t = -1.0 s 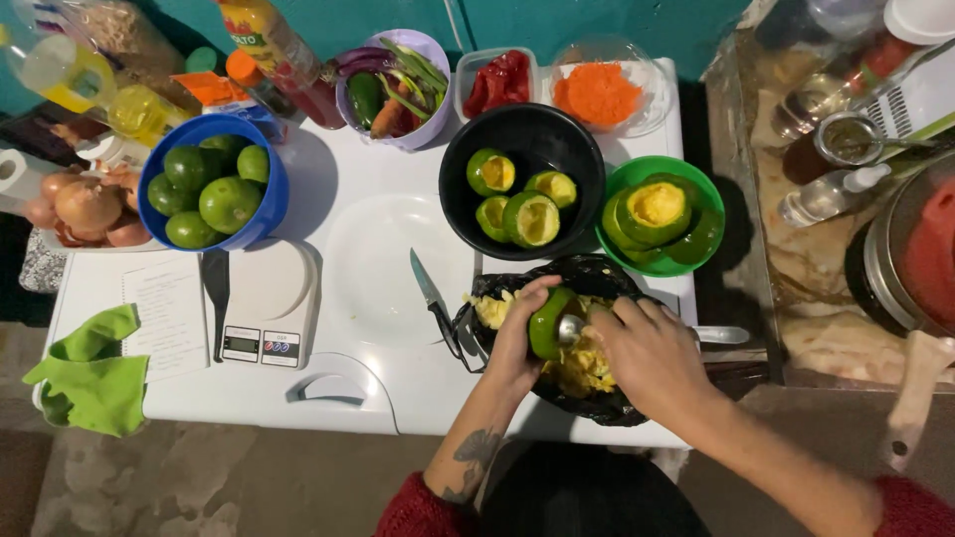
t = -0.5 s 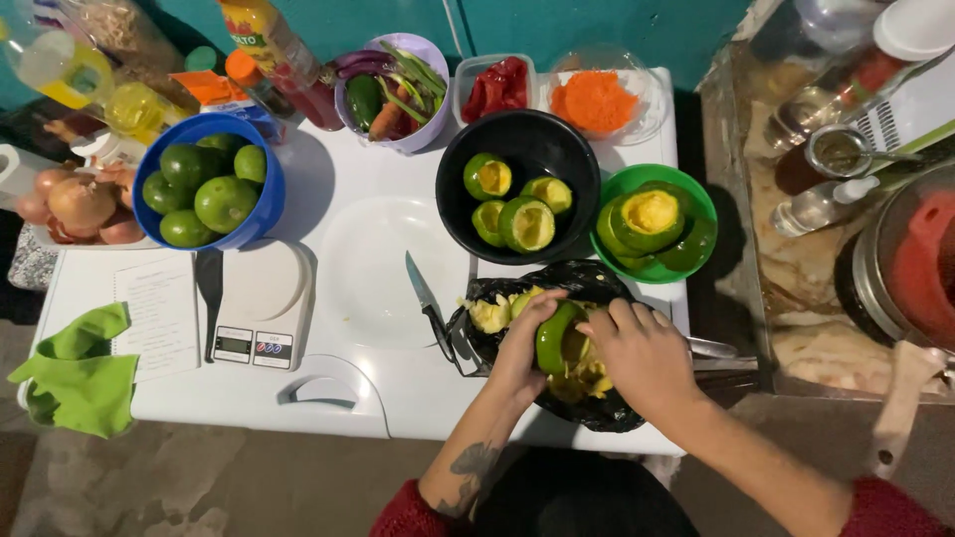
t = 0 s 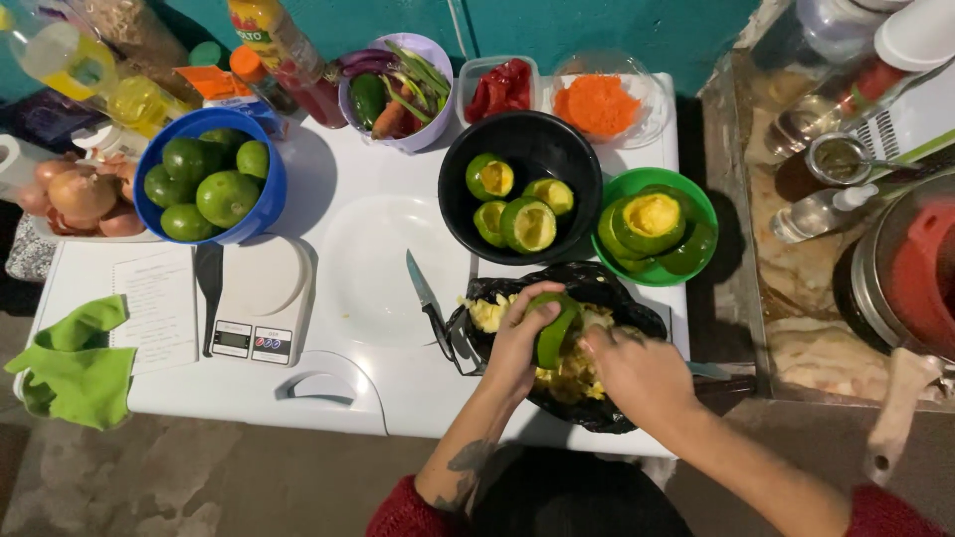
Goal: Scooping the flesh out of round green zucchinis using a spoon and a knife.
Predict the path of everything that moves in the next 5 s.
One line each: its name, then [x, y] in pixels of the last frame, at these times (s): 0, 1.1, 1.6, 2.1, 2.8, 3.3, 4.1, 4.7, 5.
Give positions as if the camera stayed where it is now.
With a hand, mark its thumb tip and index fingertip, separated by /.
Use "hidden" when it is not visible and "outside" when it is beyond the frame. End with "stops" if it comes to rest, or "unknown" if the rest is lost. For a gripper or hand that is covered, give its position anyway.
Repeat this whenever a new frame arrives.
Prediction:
hollowed round green zucchini: [555, 330] [557, 326] [527, 326] [517, 328] [395, 336] [383, 296] [370, 302] stops
metal spoon: [645, 358] [650, 372] [580, 388] [613, 364] [634, 353] [607, 338] [630, 324] [640, 307] [626, 303]
left hand: [555, 308]/[560, 290] [578, 332]/[567, 296] [496, 300]/[517, 286] [478, 302]/[511, 287] [357, 323]/[375, 317] [378, 280]/[370, 286] [497, 303]/[499, 292] [480, 321]/[471, 294] [478, 327]/[462, 296]
right hand: [588, 346]/[602, 339] [603, 352]/[617, 354] [570, 391]/[572, 374] [608, 367]/[614, 360] [623, 361]/[626, 352] [606, 350]/[608, 336] [628, 315]/[623, 297] [609, 287]/[607, 290] [614, 294]/[606, 288]

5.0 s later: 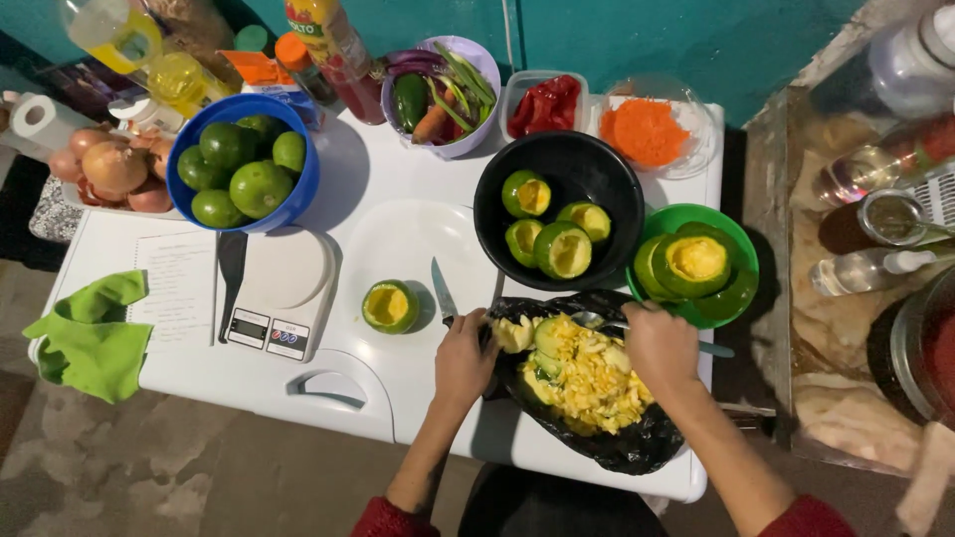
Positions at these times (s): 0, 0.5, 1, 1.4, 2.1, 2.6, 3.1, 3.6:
metal spoon: [649, 333] [611, 355] [626, 349] [628, 378] [653, 373] [658, 443] [640, 381] [623, 320]
black plastic bag of zucchini pulp: [585, 379] [586, 374] [588, 375] [585, 379] [587, 363] [592, 365] [584, 370] [609, 378]
left hand: [494, 340]/[481, 306] [489, 332]/[492, 326] [509, 350]/[513, 334] [508, 379]/[520, 380] [526, 356]/[486, 321] [511, 336]/[530, 330] [493, 330]/[486, 319] [536, 354]/[558, 332]
right hand: [638, 322]/[629, 315] [618, 358]/[597, 339] [592, 362]/[615, 340] [610, 381]/[616, 362] [621, 381]/[640, 357] [624, 446]/[641, 414] [616, 379]/[623, 362] [609, 324]/[608, 305]

